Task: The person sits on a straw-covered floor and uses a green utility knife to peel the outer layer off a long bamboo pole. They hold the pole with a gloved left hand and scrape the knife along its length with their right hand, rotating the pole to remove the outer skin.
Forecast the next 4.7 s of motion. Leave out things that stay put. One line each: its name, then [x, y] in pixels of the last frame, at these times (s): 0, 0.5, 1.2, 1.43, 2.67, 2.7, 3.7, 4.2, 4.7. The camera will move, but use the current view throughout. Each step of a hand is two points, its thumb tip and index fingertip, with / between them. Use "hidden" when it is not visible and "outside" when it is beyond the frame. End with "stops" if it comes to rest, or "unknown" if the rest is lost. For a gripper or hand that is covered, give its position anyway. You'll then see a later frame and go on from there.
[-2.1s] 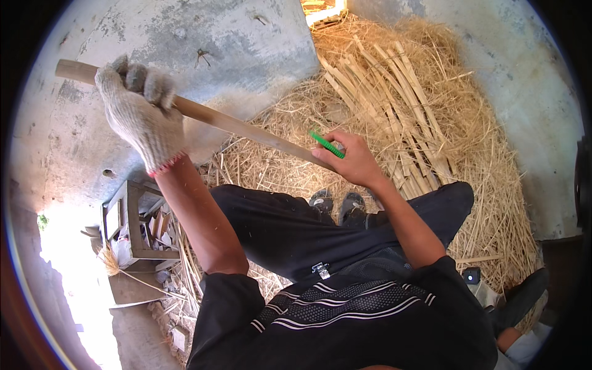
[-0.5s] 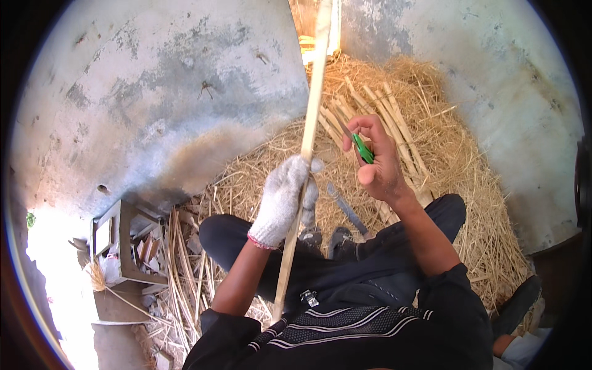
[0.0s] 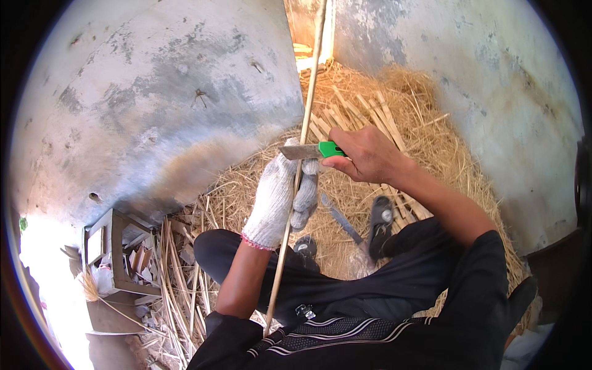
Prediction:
long bamboo strip: [300, 162] [332, 171] [298, 168] [298, 172] [313, 138] [315, 140] [302, 162] [298, 154] [308, 138]
green utility knife: [324, 150] [436, 61] [318, 175] [316, 186] [335, 110] [335, 112] [318, 147] [326, 142] [330, 121]
left hand: [284, 145]/[309, 167] [319, 172]/[327, 197] [288, 181]/[305, 189] [291, 183]/[306, 196] [313, 161]/[317, 179] [316, 163]/[317, 181] [315, 179]/[320, 177] [315, 176]/[307, 163] [301, 161]/[318, 164]
right hand: [323, 168]/[341, 149] [422, 66]/[426, 81] [318, 192]/[338, 175] [316, 196]/[332, 178] [333, 122]/[354, 117] [335, 123]/[356, 116] [321, 157]/[334, 149] [330, 152]/[342, 142] [327, 132]/[338, 125]

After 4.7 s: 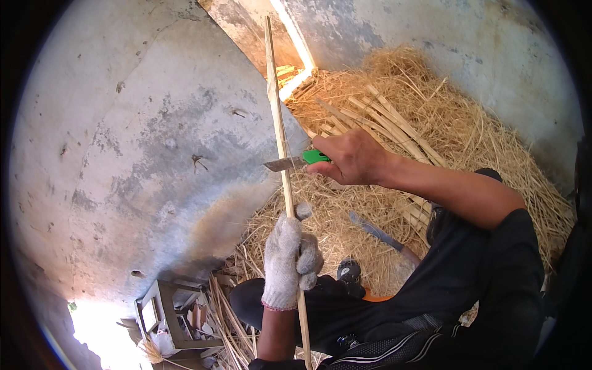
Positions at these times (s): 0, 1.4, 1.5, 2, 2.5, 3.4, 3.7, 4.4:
long bamboo strip: [287, 190] [295, 192] [278, 190] [275, 202] [291, 202] [302, 202] [292, 213] [300, 210]
green utility knife: [310, 157] [307, 165] [303, 202] [299, 203] [292, 140] [300, 143] [299, 145] [298, 151]
left hand: [285, 219]/[309, 211] [273, 208]/[296, 227] [266, 212]/[284, 229] [262, 216]/[289, 230] [280, 209]/[303, 224] [293, 205]/[316, 223] [284, 211]/[300, 227] [291, 213]/[313, 232]
right hand: [310, 171]/[322, 155] [310, 182]/[325, 167] [307, 215]/[323, 193] [301, 217]/[321, 195] [291, 153]/[310, 153] [298, 154]/[319, 145] [295, 165]/[317, 177] [298, 162]/[322, 153]

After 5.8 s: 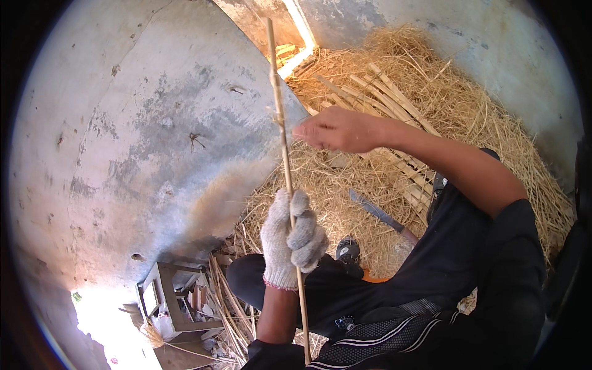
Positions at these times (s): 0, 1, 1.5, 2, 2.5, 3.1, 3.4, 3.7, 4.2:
long bamboo strip: [290, 185] [294, 188] [284, 184] [286, 183] [289, 187] [279, 181] [278, 182] [288, 190] [285, 191]
green utility knife: hidden hidden [300, 187] [302, 183] [297, 115] [300, 180] [297, 177] [301, 125] [292, 184]
left hand: [277, 192]/[293, 209] [283, 191]/[301, 215] [273, 197]/[298, 206] [285, 199]/[306, 204] [284, 194]/[306, 203] [267, 195]/[281, 218] [268, 194]/[286, 217] [277, 192]/[295, 218] [274, 196]/[289, 224]
right hand: [297, 141]/[321, 147] [295, 128]/[317, 127] [304, 202]/[321, 181] [303, 197]/[319, 174] [293, 137]/[315, 125] [300, 194]/[317, 178] [298, 189]/[319, 172] [299, 133]/[323, 126] [293, 197]/[313, 180]

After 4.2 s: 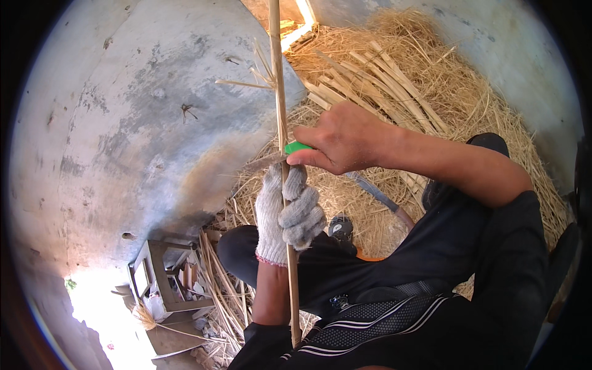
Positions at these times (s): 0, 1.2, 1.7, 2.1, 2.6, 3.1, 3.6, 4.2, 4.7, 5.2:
long bamboo strip: [284, 155] [282, 159] [292, 166] [284, 160] [285, 166] [285, 157] [292, 165] [282, 168] [278, 166] [273, 168]
green utility knife: [291, 149] [293, 161] [296, 130] [295, 159] [287, 100] [295, 154] [296, 152] [298, 150] [304, 163] [299, 171]
left hand: [272, 161]/[287, 191] [270, 168]/[289, 190] [279, 166]/[298, 192] [274, 174]/[297, 195] [274, 167]/[297, 194] [273, 168]/[289, 198] [279, 169]/[303, 190] [281, 175]/[301, 174] [267, 180]/[297, 183] [265, 185]/[292, 190]
right hand: [293, 162]/[314, 147] [290, 174]/[316, 154] [297, 137]/[318, 135] [297, 173]/[317, 154] [288, 106]/[321, 108] [295, 168]/[315, 156] [299, 118]/[318, 129] [299, 167]/[315, 151] [309, 185]/[320, 157] [301, 191]/[315, 161]

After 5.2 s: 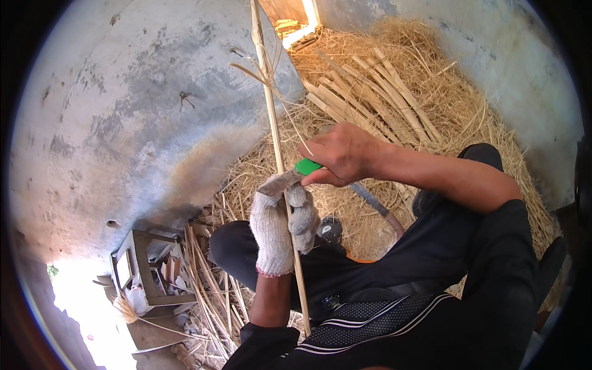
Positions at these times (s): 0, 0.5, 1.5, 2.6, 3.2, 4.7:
green utility knife: [303, 167] [302, 109] [295, 133] [298, 100] [294, 164] [294, 127]
left hand: [269, 179]/[297, 186] [273, 170]/[290, 190] [279, 168]/[297, 190] [273, 172]/[297, 197] [254, 175]/[283, 198] [267, 177]/[298, 183]
right hand: [305, 188]/[319, 159] [298, 130]/[318, 114] [294, 146]/[321, 131] [297, 100]/[326, 125] [292, 180]/[319, 160] [291, 142]/[321, 128]

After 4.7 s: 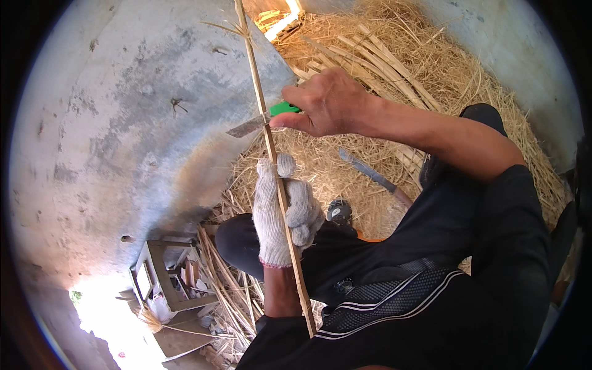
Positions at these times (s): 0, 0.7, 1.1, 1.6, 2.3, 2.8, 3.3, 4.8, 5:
long bamboo strip: [272, 153] [262, 160] [254, 122] [308, 111] [279, 130] [277, 124] [275, 124] [280, 132] [295, 131]
green utility knife: [278, 111] [292, 82] [298, 107] [305, 22] [287, 81] [288, 122] [292, 127] [297, 63] [314, 19]
left hand: [256, 165]/[286, 166] [252, 190]/[284, 178] [254, 143]/[282, 141] [290, 144]/[315, 154] [268, 146]/[297, 151] [263, 151]/[291, 156] [267, 150]/[292, 150] [266, 149]/[292, 162] [280, 147]/[306, 163]
right hand: [276, 126]/[306, 109] [297, 79]/[334, 88] [298, 124]/[311, 109] [302, 33]/[334, 51] [281, 92]/[315, 86] [285, 136]/[319, 118] [291, 133]/[317, 117] [290, 77]/[326, 75] [302, 24]/[340, 37]

